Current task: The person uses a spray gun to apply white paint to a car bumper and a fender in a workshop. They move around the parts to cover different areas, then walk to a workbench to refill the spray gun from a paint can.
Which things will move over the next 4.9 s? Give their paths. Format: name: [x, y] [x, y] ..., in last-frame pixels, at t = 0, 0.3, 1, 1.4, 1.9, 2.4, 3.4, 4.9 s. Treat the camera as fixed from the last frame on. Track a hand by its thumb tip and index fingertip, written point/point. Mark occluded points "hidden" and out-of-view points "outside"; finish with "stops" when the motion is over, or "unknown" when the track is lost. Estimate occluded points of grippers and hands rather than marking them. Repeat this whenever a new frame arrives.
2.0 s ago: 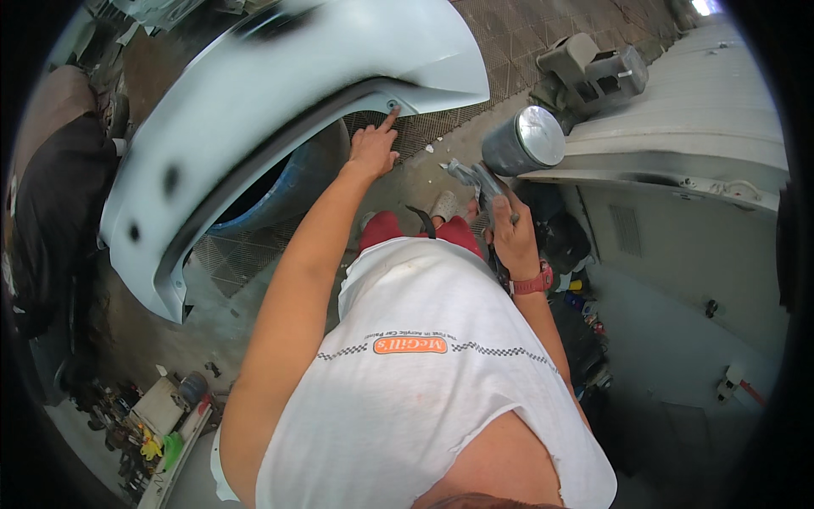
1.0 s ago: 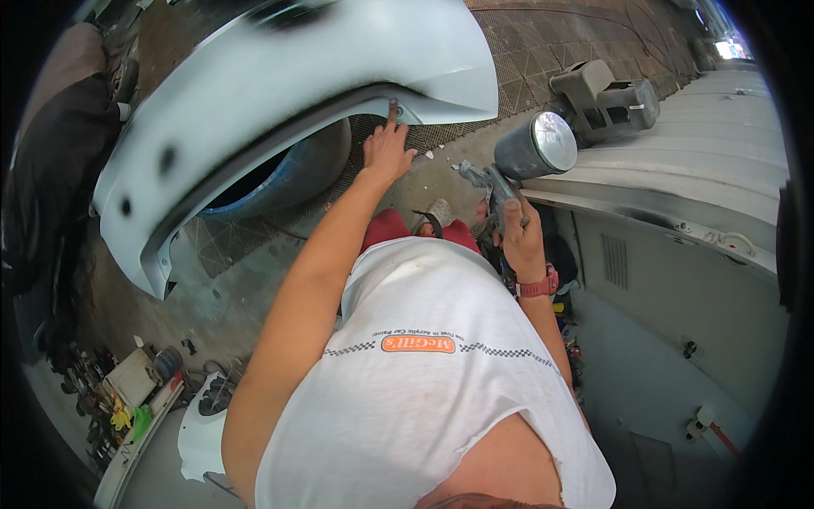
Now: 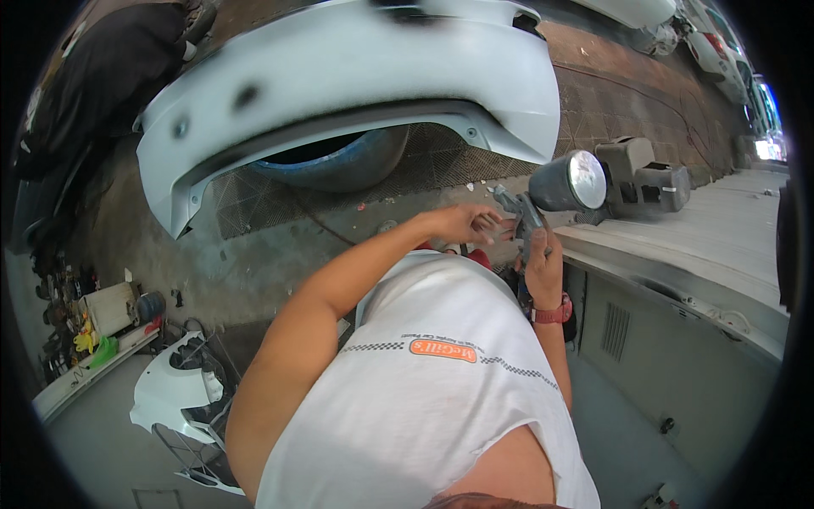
metal spray gun with paint cup: [537, 201] [516, 180] [426, 141] [403, 127] [452, 122] [422, 117] [409, 114] [519, 150]
round metal paint cup lid: [586, 179] [568, 150] [464, 99] [430, 73] [492, 73] [473, 66] [458, 66] [573, 128]
red air hose: [331, 232] [313, 223] [277, 203] [269, 200] [269, 199] [262, 198] [264, 194] [298, 210]
left hand: [488, 241]/[498, 220] [487, 253]/[501, 230] [419, 227]/[426, 201] [408, 221]/[418, 189] [438, 224]/[445, 198] [398, 157]/[395, 131] [386, 235]/[389, 218] [322, 234]/[318, 236]
right hand: [539, 225]/[518, 223] [514, 200]/[494, 205] [403, 157]/[403, 149] [388, 140]/[380, 146] [441, 126]/[424, 148] [423, 125]/[406, 145] [406, 126]/[394, 152] [523, 153]/[499, 167]

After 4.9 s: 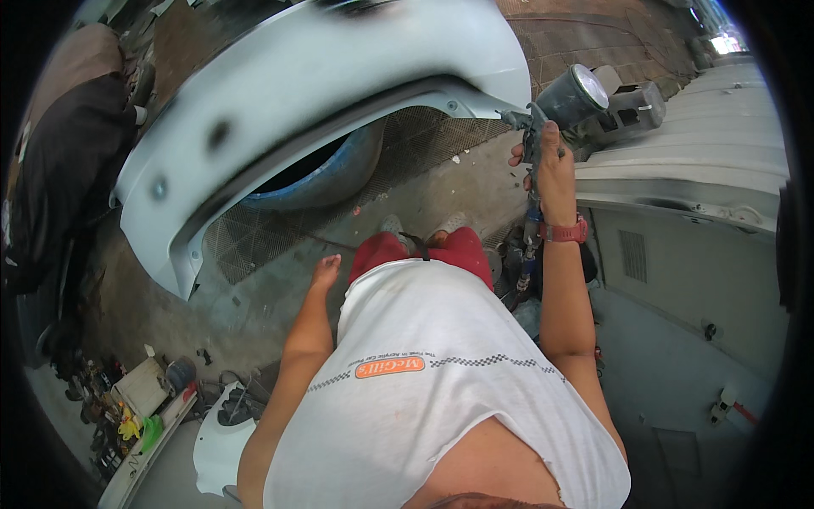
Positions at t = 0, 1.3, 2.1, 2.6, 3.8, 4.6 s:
metal spray gun with paint cup: [543, 118] [227, 215] [206, 229] [247, 196] [248, 257] [267, 253]
round metal paint cup lid: [590, 87] [209, 155] [179, 172] [231, 135] [248, 216] [274, 211]
red air hose: [328, 242] [236, 320] [213, 326] [226, 317] [241, 319] [236, 313]
left hand: [340, 253]/[336, 256] [284, 322]/[287, 324] [294, 310]/[298, 312] [284, 307]/[287, 308] [271, 317]/[275, 320] [274, 315]/[277, 316]
right hand: [551, 121]/[524, 139] [220, 234]/[247, 238] [195, 248]/[226, 236] [240, 215]/[269, 219] [249, 282]/[246, 256] [269, 281]/[267, 255]

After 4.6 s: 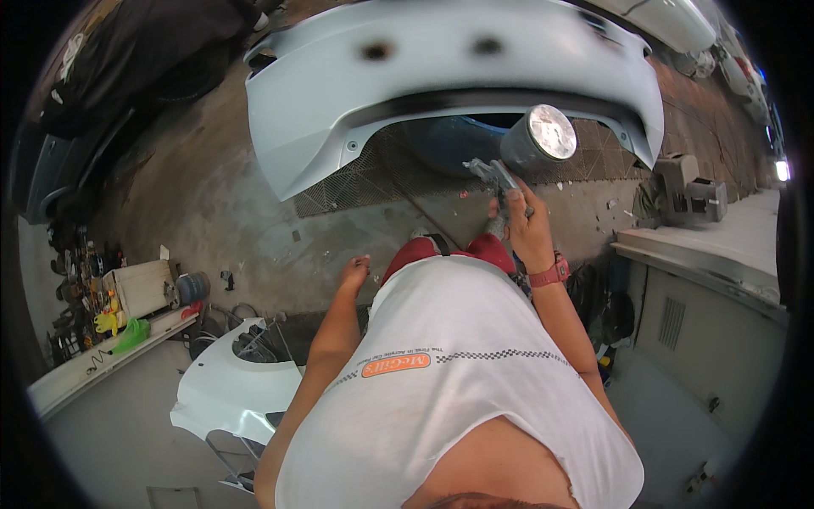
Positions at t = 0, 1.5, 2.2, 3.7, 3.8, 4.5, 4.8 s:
metal spray gun with paint cup: [514, 163] [678, 71] [660, 35] outside outside outside outside
round metal paint cup lid: [552, 131] [704, 55] hidden hidden hidden hidden hidden
red air hose: [422, 213] [663, 228] [659, 220] [589, 212] [582, 206] [550, 238] [523, 240]
left hand: [368, 255]/[365, 258] [421, 282]/[407, 285] [430, 279]/[416, 283] [385, 286]/[385, 290] [380, 286]/[381, 290] [331, 264]/[335, 268] [340, 265]/[344, 269]
right hand: [509, 188]/[499, 167] [680, 73]/[657, 75] [663, 27]/[644, 43] outside outside outside outside

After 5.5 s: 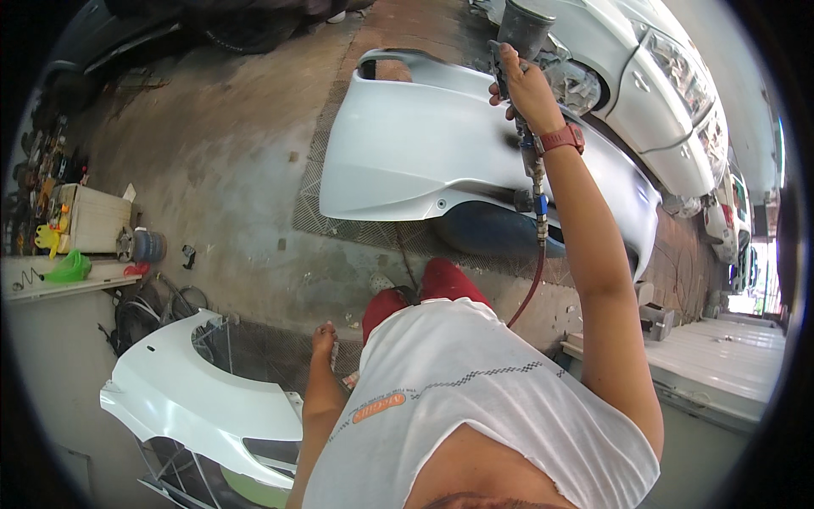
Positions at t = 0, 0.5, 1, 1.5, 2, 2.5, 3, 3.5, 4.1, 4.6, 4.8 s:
metal spray gun with paint cup: [511, 51] [487, 33] [438, 37] [419, 52] [377, 64] [387, 69] [271, 66] [190, 107] [149, 107] [146, 61] [117, 61]
round metal paint cup lid: [532, 6] outside outside [451, 21] [411, 46] [424, 64] [263, 75] [184, 122] [152, 113] [154, 50] [125, 43]
red air hose: [533, 286] [523, 240] [469, 215] [322, 226] [282, 172] [256, 150] [235, 132] [218, 117] [164, 130] [132, 71] hidden
left hand: [330, 321]/[331, 325] [336, 325]/[337, 332] [282, 258]/[283, 264] [192, 259]/[195, 266] [209, 180]/[209, 184] [216, 125]/[214, 131] [255, 68]/[260, 70] [231, 89]/[248, 95] [202, 82]/[209, 79] [157, 91]/[161, 94] [114, 119]/[115, 125]
right hand: [503, 45]/[495, 71] [480, 29]/[472, 57] [426, 37]/[429, 59] [394, 52]/[401, 72] [351, 66]/[365, 74] [359, 65]/[376, 76] [256, 57]/[284, 68] [188, 89]/[200, 103] [139, 100]/[151, 108] [131, 72]/[148, 69] [105, 73]/[120, 68]

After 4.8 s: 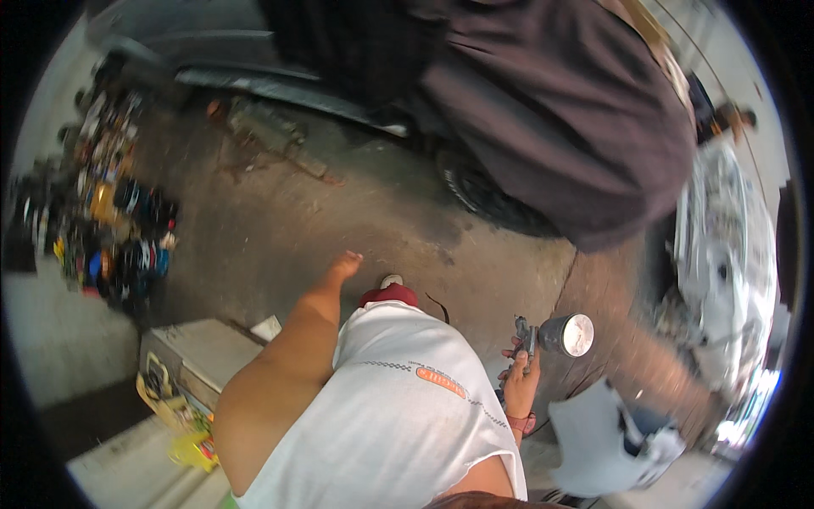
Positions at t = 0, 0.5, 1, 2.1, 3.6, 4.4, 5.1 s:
metal spray gun with paint cup: [542, 337] [363, 360] [262, 276] [181, 172] [126, 108] [121, 98] [125, 88]
round metal paint cup lid: [577, 335] [387, 349] [262, 258] [182, 155] [128, 100] [122, 93] [126, 84]
left hand: [364, 260]/[355, 258] [279, 352]/[279, 351] [306, 436]/[310, 428] [148, 293]/[152, 293] [120, 188]/[123, 186] [113, 136]/[116, 137] [133, 88]/[138, 87]
right hand: [520, 352]/[530, 334] [340, 398]/[358, 355] [262, 318]/[264, 283] [176, 195]/[183, 180] [123, 119]/[125, 111] [116, 106]/[121, 100] [120, 98]/[123, 91]

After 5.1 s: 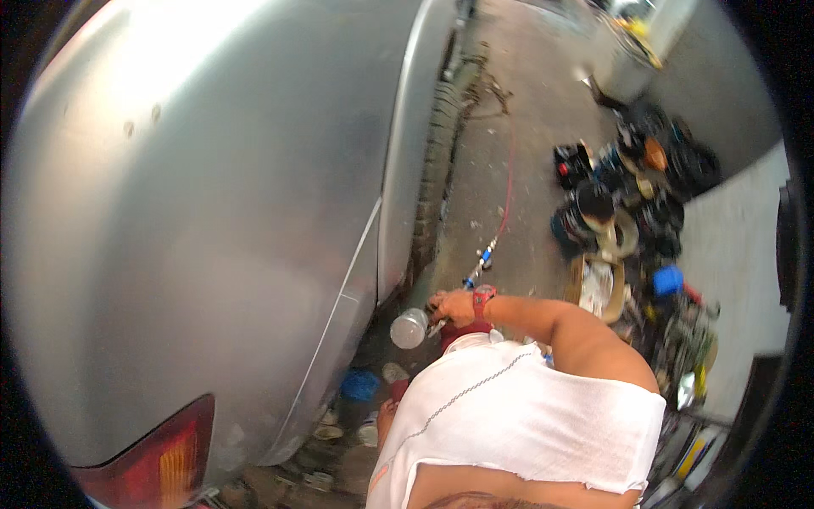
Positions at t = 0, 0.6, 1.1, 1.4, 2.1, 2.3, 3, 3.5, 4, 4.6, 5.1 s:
metal spray gun with paint cup: [420, 323] [413, 321] [411, 340] [390, 341] [438, 309] [436, 312] [430, 306] [456, 288] [468, 318] [456, 252] [455, 260]
round metal paint cup lid: [407, 332] [395, 330] [386, 349] [369, 346] [425, 331] [423, 334] [418, 329] [438, 333] [458, 345] [418, 386] [395, 374]
red air hose: [509, 191] [512, 192] [510, 212] [503, 229] [468, 218] [459, 238] [442, 232] [444, 223] [432, 237] [451, 231] [449, 242]
left hand: [401, 401]/[393, 397] [372, 298]/[376, 291] [464, 293]/[489, 306] [425, 315]/[438, 328] [433, 283]/[460, 288] [430, 285]/[456, 290] [425, 280]/[445, 282] [437, 283]/[435, 278] [444, 310]/[440, 306] [436, 268]/[450, 251] [436, 273]/[449, 265]
right hand: [449, 323]/[430, 326] [440, 317]/[440, 315] [430, 325]/[432, 325] [409, 333]/[412, 334] [503, 334]/[520, 336] [486, 346]/[497, 349] [479, 316]/[493, 315] [431, 324]/[453, 329] [446, 341]/[464, 342] [418, 377]/[430, 397] [391, 365]/[400, 386]

